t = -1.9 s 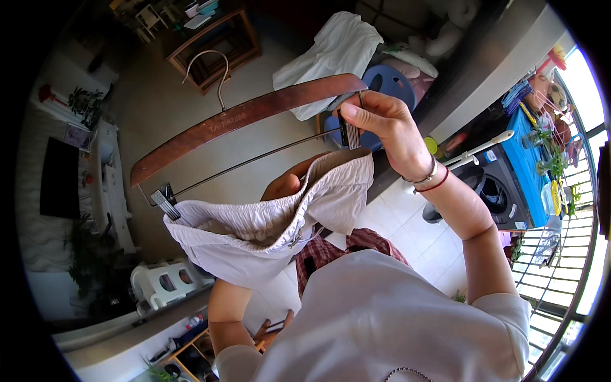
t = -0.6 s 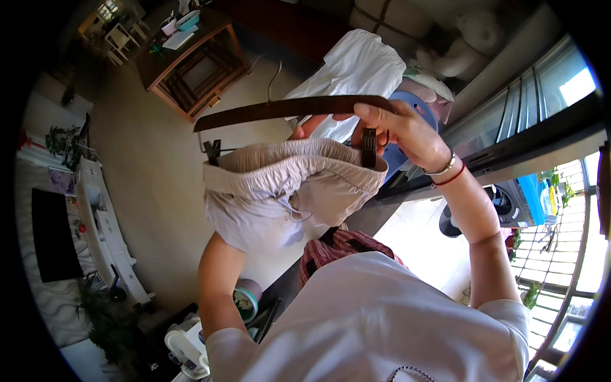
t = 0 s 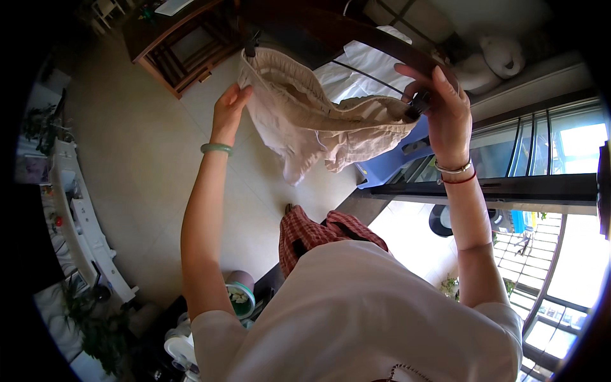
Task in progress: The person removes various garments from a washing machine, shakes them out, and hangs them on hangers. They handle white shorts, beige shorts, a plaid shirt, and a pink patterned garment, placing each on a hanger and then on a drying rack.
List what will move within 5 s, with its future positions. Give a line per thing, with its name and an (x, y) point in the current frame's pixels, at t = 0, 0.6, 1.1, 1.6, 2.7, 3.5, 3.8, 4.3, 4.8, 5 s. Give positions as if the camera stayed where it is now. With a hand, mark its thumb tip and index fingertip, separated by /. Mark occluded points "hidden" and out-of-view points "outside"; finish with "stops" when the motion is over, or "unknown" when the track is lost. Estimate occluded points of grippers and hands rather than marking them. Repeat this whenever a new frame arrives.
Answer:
beige shorts: (315, 129) (300, 81) (338, 69) (362, 76) (398, 163) stops
wooden clip hanger: (353, 31) outside (412, 2) (424, 42) hidden hidden hidden hidden hidden hidden
left hand: (251, 90)/(247, 83) (238, 121)/(239, 117) (291, 104)/(287, 103) (385, 88)/(374, 87) (407, 131)/(411, 125) (463, 266)/(473, 255) (475, 271)/(478, 265) (482, 245)/(482, 241) (479, 226)/(476, 223) (476, 225)/(474, 221)
right hand: (440, 68)/(416, 65) (425, 30)/(407, 26) (449, 39)/(436, 33) (444, 68)/(437, 65) (455, 168)/(441, 148) (466, 291)/(471, 276) (475, 292)/(477, 281) (488, 258)/(485, 251) (481, 209)/(481, 207) (477, 202)/(477, 201)

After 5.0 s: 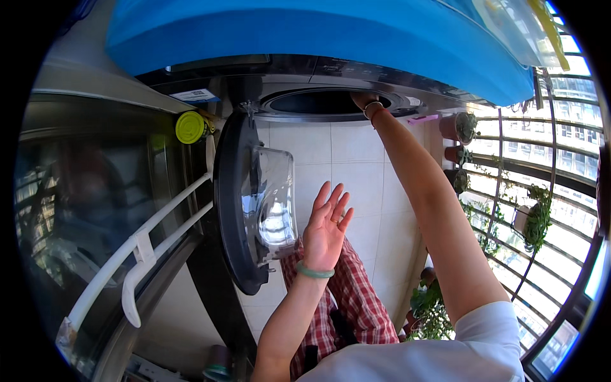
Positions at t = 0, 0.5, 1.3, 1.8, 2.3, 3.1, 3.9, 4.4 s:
grey and plaid top: hidden (355, 98) (365, 177) (417, 281) (444, 378) hidden outside outside
left hand: (328, 205)/(327, 184) (332, 198)/(332, 181) (355, 197)/(359, 191) (380, 332)/(380, 292) (439, 375)/(446, 362) outside unknown
right hand: (347, 82)/(352, 76) (365, 90)/(361, 86) (384, 222)/(398, 196) (451, 297)/(452, 262) outside/(441, 381) unknown

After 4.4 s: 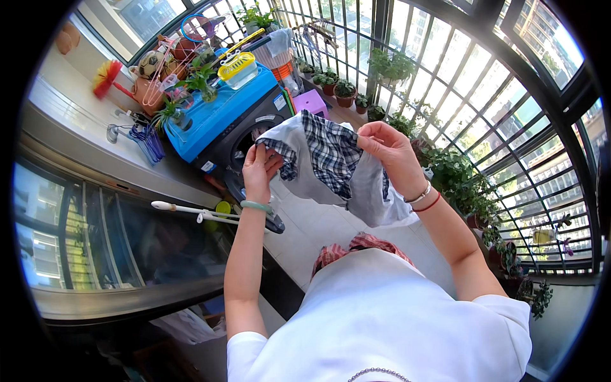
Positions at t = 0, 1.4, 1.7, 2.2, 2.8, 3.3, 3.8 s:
grey and plaid top: (334, 164) (346, 225) (336, 176) (343, 172) (325, 123) (305, 86) (306, 77)
left hand: (261, 147)/(267, 144) (311, 235)/(314, 219) (259, 142)/(262, 131) (334, 219)/(335, 209) (275, 136)/(273, 127) (303, 90)/(301, 88) (311, 71)/(312, 76)
right hand: (364, 142)/(363, 137) (383, 209)/(390, 206) (379, 109)/(373, 118) (380, 194)/(380, 190) (372, 99)/(365, 102) (317, 81)/(312, 82) (318, 64)/(320, 71)

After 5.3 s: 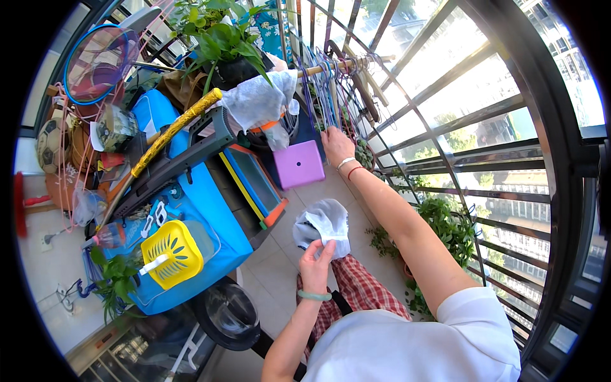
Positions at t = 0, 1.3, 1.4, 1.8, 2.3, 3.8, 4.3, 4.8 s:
grey and plaid top: (322, 227) (313, 217) (312, 217) (310, 218) (307, 221) (281, 356) outside outside
light blue wire hanger: hidden hidden hidden hidden (327, 105) (289, 371) outside outside
left hand: (331, 242)/(331, 240) (322, 232)/(323, 230) (322, 233)/(322, 230) (317, 235)/(319, 234) (318, 238)/(319, 236) (290, 367)/(290, 353) outside outside
right hand: (323, 130)/(329, 131) (331, 81)/(333, 80) (329, 84)/(331, 83) (319, 98)/(325, 95) (323, 87)/(327, 89) (306, 371)/(299, 369) outside outside

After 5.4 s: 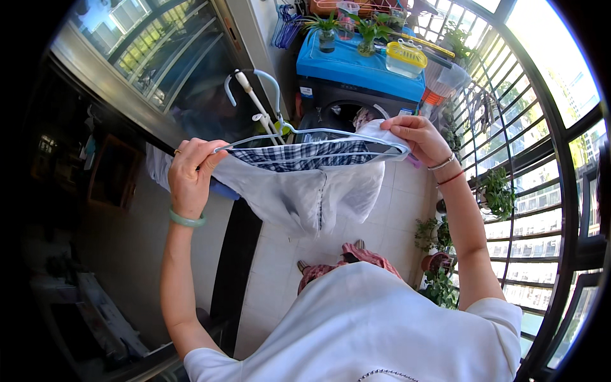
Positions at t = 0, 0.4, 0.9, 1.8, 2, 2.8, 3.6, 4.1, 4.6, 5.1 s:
grey and plaid top: (307, 181) (234, 204) (178, 233) (137, 216) (122, 202) (102, 186) (126, 169) (127, 160) (125, 157) (137, 137)
light blue wire hanger: (291, 140) (188, 178) (130, 222) (87, 205) (81, 191) (77, 162) (102, 154) (107, 137) (104, 143) (132, 107)
left hand: (226, 152)/(222, 143) (144, 198)/(139, 190) (112, 241)/(105, 235) (88, 233)/(85, 229) (80, 217)/(78, 214) (74, 183)/(73, 181) (95, 171)/(94, 166) (97, 151)/(99, 149) (97, 152)/(97, 148) (121, 112)/(121, 110)
right hand: (393, 126)/(382, 126) (298, 141)/(285, 139) (197, 185)/(195, 185) (118, 170)/(112, 161) (103, 167)/(102, 161) (92, 154)/(92, 151) (116, 149)/(117, 145) (117, 137)/(118, 134) (114, 147)/(115, 145) (139, 120)/(142, 120)

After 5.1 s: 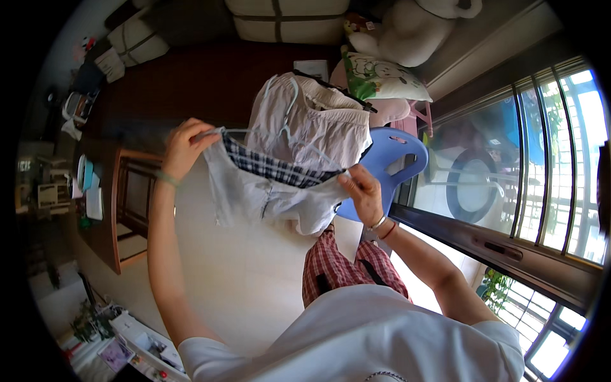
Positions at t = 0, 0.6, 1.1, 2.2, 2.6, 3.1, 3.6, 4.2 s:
grey and plaid top: (272, 189) (303, 153) stops
light blue wire hanger: (284, 134) (334, 87) (335, 86) hidden hidden hidden hidden hidden
left hand: (217, 138)/(211, 130) (287, 79)/(279, 72) (272, 91)/(273, 85) (485, 287)/(487, 286) (507, 245)/(508, 244) (510, 202)/(508, 201) (487, 159)/(483, 161) (500, 166)/(496, 164)
right hand: (340, 179)/(343, 178) (368, 124)/(375, 121) (419, 147)/(397, 139) (489, 305)/(490, 294) (516, 262)/(515, 254) (524, 223)/(520, 218) (516, 191)/(510, 186) (517, 194)/(513, 190)

